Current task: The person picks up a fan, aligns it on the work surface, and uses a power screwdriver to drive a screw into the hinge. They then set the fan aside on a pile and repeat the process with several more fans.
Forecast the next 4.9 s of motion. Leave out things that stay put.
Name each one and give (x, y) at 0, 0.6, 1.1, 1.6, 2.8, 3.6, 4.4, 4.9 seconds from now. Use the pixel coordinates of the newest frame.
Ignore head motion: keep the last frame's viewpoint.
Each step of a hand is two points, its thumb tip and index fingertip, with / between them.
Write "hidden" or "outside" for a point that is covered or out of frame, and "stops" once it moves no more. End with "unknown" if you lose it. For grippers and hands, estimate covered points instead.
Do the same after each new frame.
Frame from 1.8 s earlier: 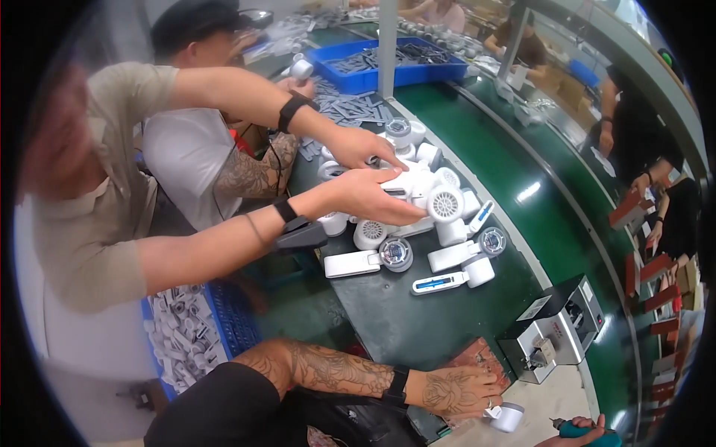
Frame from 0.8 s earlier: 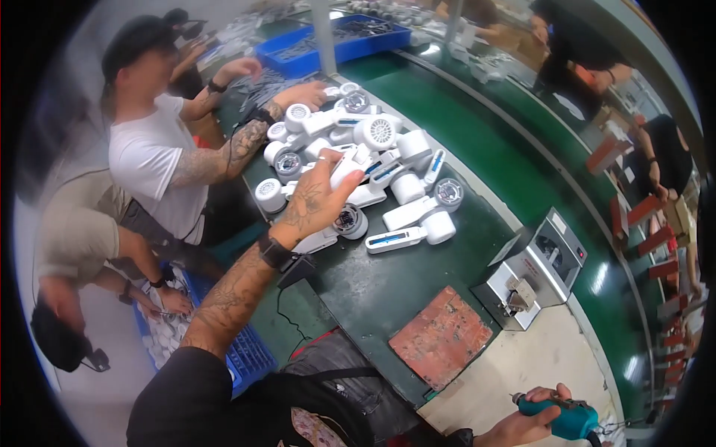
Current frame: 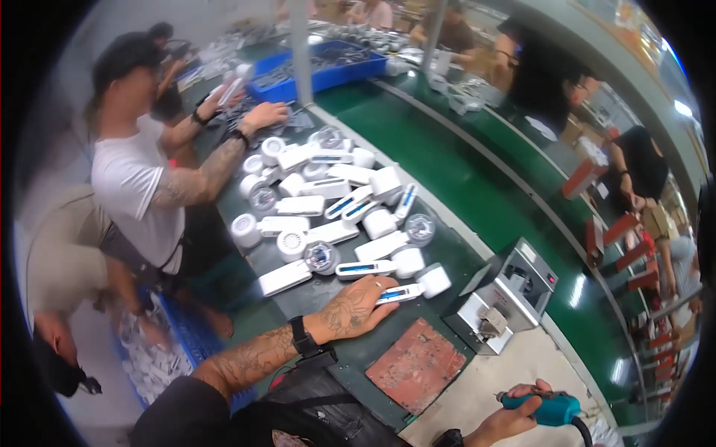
teal power screwdriver: (543, 407) (528, 420) (511, 446) (555, 368) (536, 399) (525, 390) (533, 399) (532, 392)
left hand: (395, 308)/(397, 285) (386, 312)/(396, 278) (447, 378)/(481, 361) (483, 288)/(493, 257) unknown
right hand: (540, 401)/(541, 382) (518, 409)/(527, 394) (495, 435)/(506, 411) (546, 350)/(555, 341) (526, 384)/(537, 368) (514, 374)/(526, 363) (523, 382)/(536, 369) (524, 380)/(535, 368)

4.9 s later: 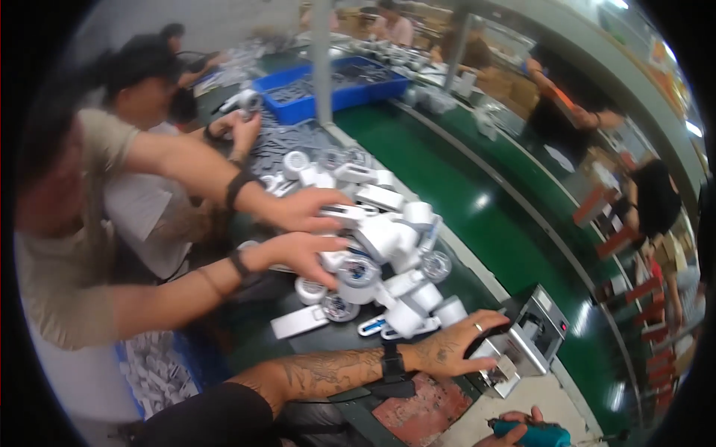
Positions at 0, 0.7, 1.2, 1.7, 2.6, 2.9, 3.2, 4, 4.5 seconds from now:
teal power screwdriver: (531, 434) (519, 427) (512, 425) (527, 430) (532, 438) (526, 432) (528, 432) (511, 426) (511, 425)

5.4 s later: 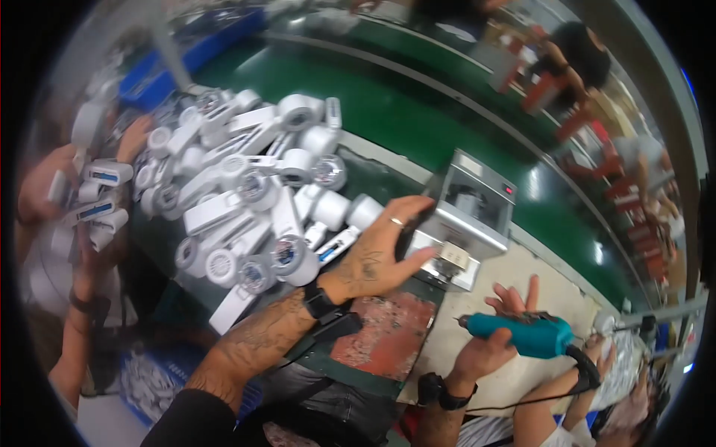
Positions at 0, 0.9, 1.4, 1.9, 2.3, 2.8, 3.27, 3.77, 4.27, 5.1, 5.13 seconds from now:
teal power screwdriver: (520, 333) (529, 337) (526, 336) (522, 333) (516, 330) (512, 327) (500, 325) (503, 326) (509, 327) (493, 324) (493, 323)

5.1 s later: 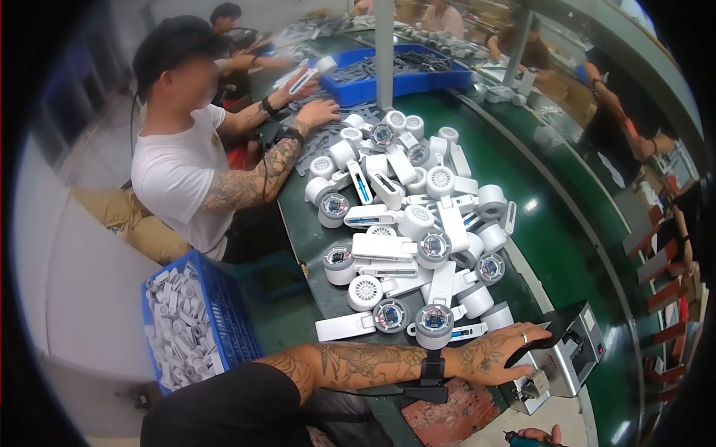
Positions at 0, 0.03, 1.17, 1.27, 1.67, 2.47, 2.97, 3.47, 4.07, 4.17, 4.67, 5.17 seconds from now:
teal power screwdriver: (530, 441) (531, 440) outside outside outside (555, 440) outside outside outside outside outside outside
left hand: (528, 369)/(549, 332) (528, 369)/(549, 333) (530, 378)/(553, 344) (528, 377)/(546, 343) (522, 355)/(546, 330) (517, 352)/(538, 325) (512, 360)/(534, 328) (510, 359)/(531, 330) (510, 357)/(531, 327) (512, 359)/(531, 328) (518, 366)/(538, 336) (529, 373)/(547, 343)
right hand: outside/(561, 427) (545, 446)/(561, 427) outside outside outside (544, 424)/(558, 421) (524, 441)/(546, 430) outside/(548, 440) (519, 440)/(545, 433) (528, 445)/(559, 439) outside outside/(558, 445)

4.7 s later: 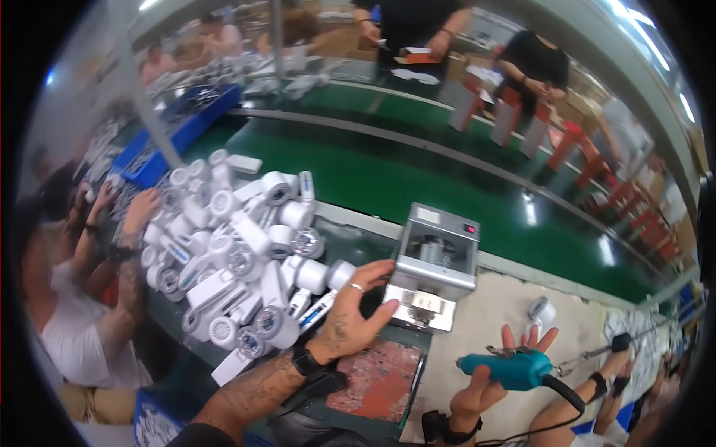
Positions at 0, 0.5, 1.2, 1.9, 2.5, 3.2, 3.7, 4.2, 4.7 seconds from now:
teal power screwdriver: (507, 368) (512, 368) (548, 433) (508, 418) (509, 348) (489, 335) (482, 352) (476, 344) (477, 295)
white handheld folding fan: (539, 318) (537, 321) (535, 323) (439, 372) (420, 370) (414, 368) stops
left hand: (393, 303)/(390, 266) (407, 302)/(401, 266) (538, 336)/(525, 313) (424, 378)/(427, 365) (408, 371)/(412, 355) (408, 378)/(409, 356) (407, 381)/(407, 359) (406, 379)/(411, 355) (406, 371)/(408, 354)
right hand: (487, 369)/(536, 331) (497, 370)/(510, 334) (522, 425)/(541, 404) (467, 413)/(482, 384) (513, 351)/(480, 306) (474, 334)/(454, 309) (472, 355)/(454, 328) (460, 341)/(448, 336) (455, 281)/(445, 276)

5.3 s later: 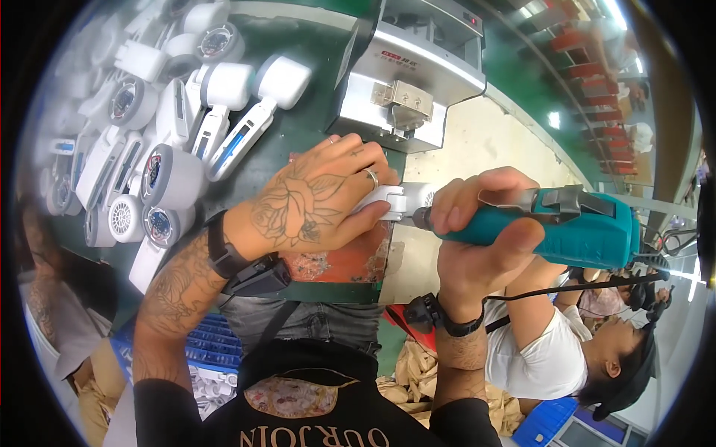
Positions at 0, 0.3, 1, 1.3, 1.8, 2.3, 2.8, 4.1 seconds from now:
teal power screwdriver: (535, 225) (524, 225) (588, 225) (557, 206) (543, 201) (534, 197) (503, 195) hidden
white handheld folding fan: (394, 201) (394, 201) (389, 209) (70, 118) (64, 103) (73, 108) stops
left hand: (378, 208)/(392, 182) (377, 210)/(394, 185) (350, 260)/(358, 218) (48, 162)/(40, 140) unknown
right hand: (548, 241)/(481, 169) (520, 229)/(467, 190) (617, 226)/(592, 188) (570, 198)/(547, 168) (545, 198)/(522, 161) (532, 190)/(514, 158) (540, 197)/(520, 168) (534, 191)/(514, 164)

